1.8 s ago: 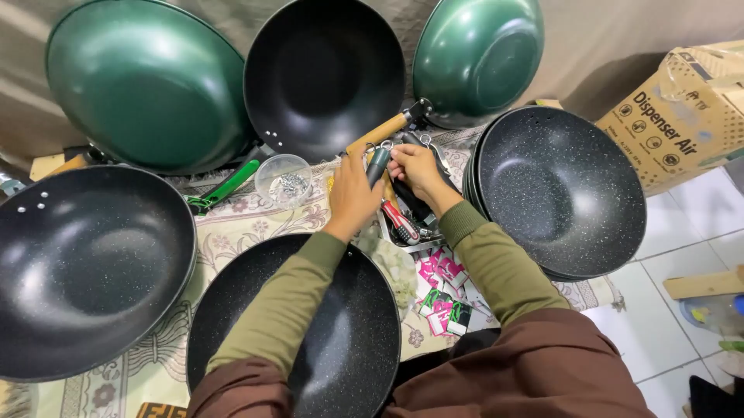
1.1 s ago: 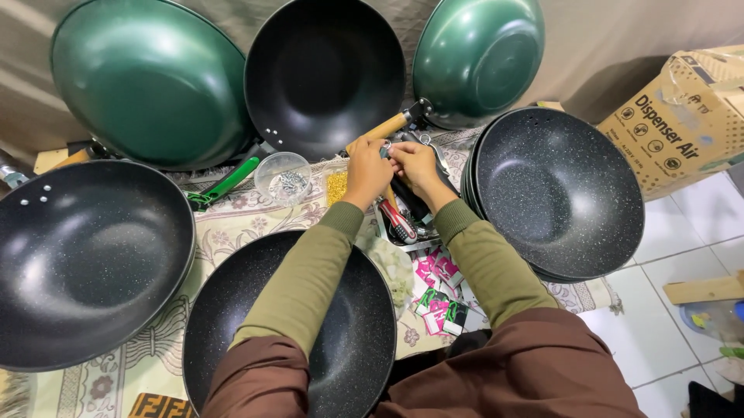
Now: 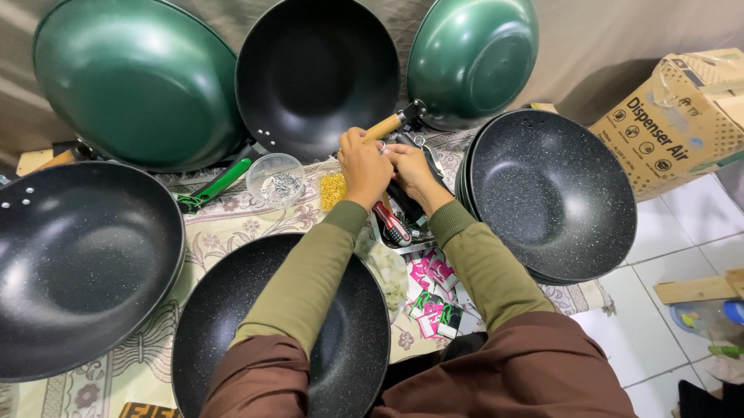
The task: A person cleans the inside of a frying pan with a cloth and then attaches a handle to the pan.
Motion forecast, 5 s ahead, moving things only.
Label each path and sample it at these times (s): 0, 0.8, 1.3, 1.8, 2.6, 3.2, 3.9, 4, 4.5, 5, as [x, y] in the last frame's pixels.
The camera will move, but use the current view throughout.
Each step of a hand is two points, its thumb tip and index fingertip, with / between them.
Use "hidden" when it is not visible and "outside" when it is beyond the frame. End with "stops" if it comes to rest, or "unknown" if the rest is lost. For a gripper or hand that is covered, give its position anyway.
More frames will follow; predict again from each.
left hand: [381, 159]/[378, 155] [384, 150]/[374, 154] [386, 146]/[374, 150] [380, 145]/[376, 148] [374, 145]/[371, 149] [374, 146]/[370, 149] [375, 146]/[371, 149] [374, 145]/[371, 147] [365, 142]/[364, 144] [377, 135]/[379, 134]
right hand: [381, 151]/[381, 149] [380, 156]/[379, 152] [385, 159]/[378, 151] [378, 161]/[376, 148] [380, 166]/[379, 166] [377, 166]/[377, 167] [381, 163]/[389, 166] [380, 163]/[390, 167] [384, 170]/[382, 162] [385, 155]/[384, 144]

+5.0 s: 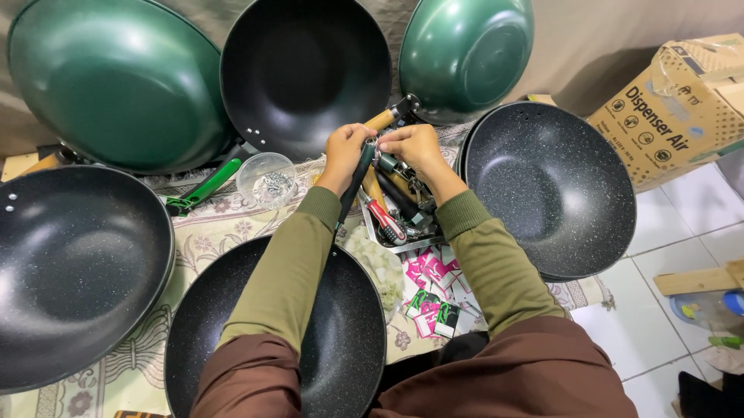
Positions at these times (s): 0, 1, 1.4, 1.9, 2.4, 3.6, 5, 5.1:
right hand: [380, 150]/[380, 139] [375, 137]/[377, 126] [379, 133]/[384, 124] [381, 132]/[384, 119] [380, 137]/[382, 123] stops

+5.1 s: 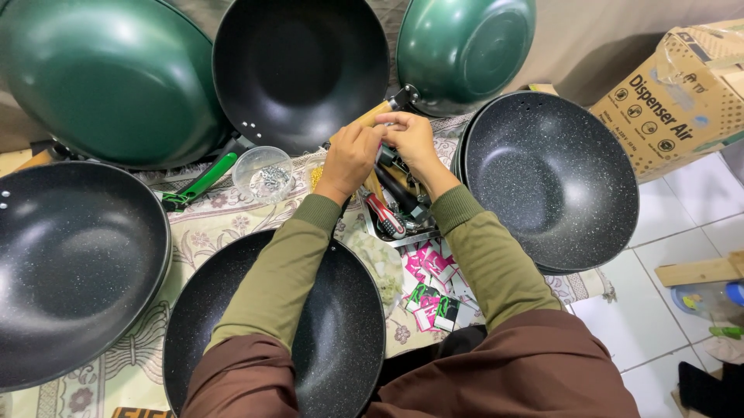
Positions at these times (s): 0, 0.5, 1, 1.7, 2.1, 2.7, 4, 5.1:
black speckled wok with gray and teal handle: [273, 329] [273, 329] [273, 329] [273, 329] [273, 329] [273, 329] [294, 325] [296, 321]
pale green cleaning cloth: [380, 266] [380, 266] [380, 266] [380, 266] [380, 266] [380, 266] [378, 190] [360, 171]
left hand: [376, 129]/[380, 129] [371, 133]/[375, 131] [373, 137]/[360, 121] [367, 136]/[355, 122] [367, 138]/[360, 126] [349, 180]/[342, 164] [317, 231]/[322, 213] [315, 226]/[323, 212]
right hand: [375, 134]/[377, 117] [376, 136]/[376, 118] [379, 133]/[378, 116] [376, 131]/[380, 114] [379, 132]/[391, 114] [378, 140]/[377, 124] [384, 183]/[386, 168] [362, 165]/[375, 150]

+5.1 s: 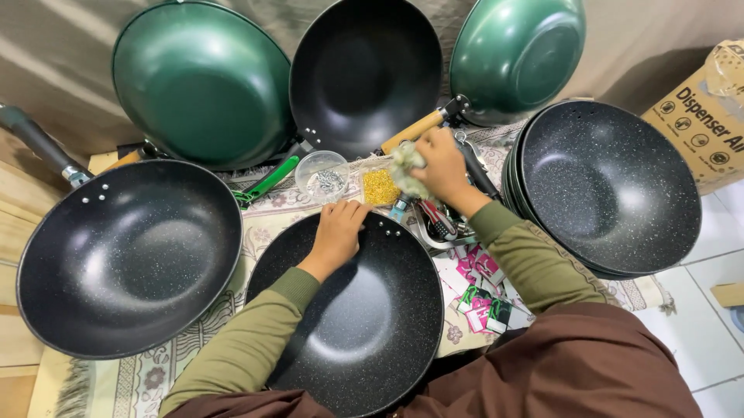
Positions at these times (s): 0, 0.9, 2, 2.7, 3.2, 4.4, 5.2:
black speckled wok with gray and teal handle: [345, 311] [347, 311] [358, 285] stops
pale green cleaning cloth: [408, 170] [389, 196] [389, 178] [362, 201] [367, 212] [372, 215] [348, 198]
left hand: [361, 223]/[370, 210] [365, 223]/[374, 208] [333, 203]/[352, 184] [331, 203]/[345, 186] [334, 198]/[346, 187] [359, 233]/[356, 217] [348, 215]/[337, 199]
right hand: [407, 167]/[420, 152] [389, 203]/[397, 190] [396, 190]/[399, 179] [369, 234]/[346, 191] [389, 240]/[347, 219] [384, 192]/[377, 185] [386, 195]/[381, 187]

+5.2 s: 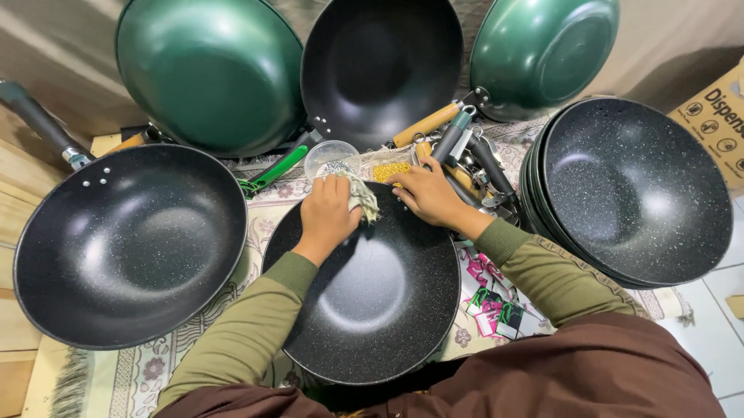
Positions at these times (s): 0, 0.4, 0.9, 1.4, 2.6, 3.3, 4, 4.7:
black speckled wok with gray and teal handle: [362, 282] [361, 282] [361, 282] [360, 280] [358, 268] [357, 268] [364, 269] [365, 267]
pale green cleaning cloth: [355, 192] [378, 198] [391, 224] [348, 197] [338, 310] [375, 308] [326, 217] [380, 272]
left hand: [354, 209]/[343, 192] [366, 222]/[374, 199] [368, 236]/[387, 219] [335, 211]/[339, 198] [322, 315]/[323, 298] [386, 344]/[365, 317] [313, 257]/[301, 215] [321, 273]/[315, 233]
right hand: [394, 190]/[390, 182] [398, 188]/[390, 182] [398, 192]/[390, 180] [395, 203]/[387, 180] [397, 200]/[386, 173] [388, 324]/[369, 309] [338, 239]/[324, 212] [399, 270]/[380, 268]

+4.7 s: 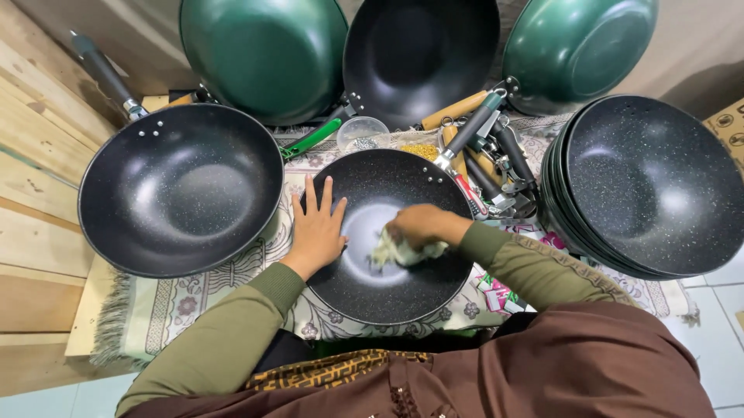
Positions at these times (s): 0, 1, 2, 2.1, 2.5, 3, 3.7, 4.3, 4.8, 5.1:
pale green cleaning cloth: [399, 247] [330, 265] [375, 214] [365, 232] [391, 287] [391, 208] [419, 280] [406, 179] [445, 147] [471, 107]
left hand: [346, 239]/[343, 201] [355, 206]/[341, 182] [358, 228]/[345, 201] [356, 229]/[344, 201] [352, 232]/[345, 203] stops
right hand: [416, 247]/[398, 243] [336, 271]/[320, 249] [401, 232]/[364, 216] [392, 259]/[355, 236] [401, 309]/[384, 290] [400, 222]/[388, 200] [414, 290]/[400, 281] [408, 182]/[406, 180] [447, 149]/[449, 132] [484, 118]/[480, 103]

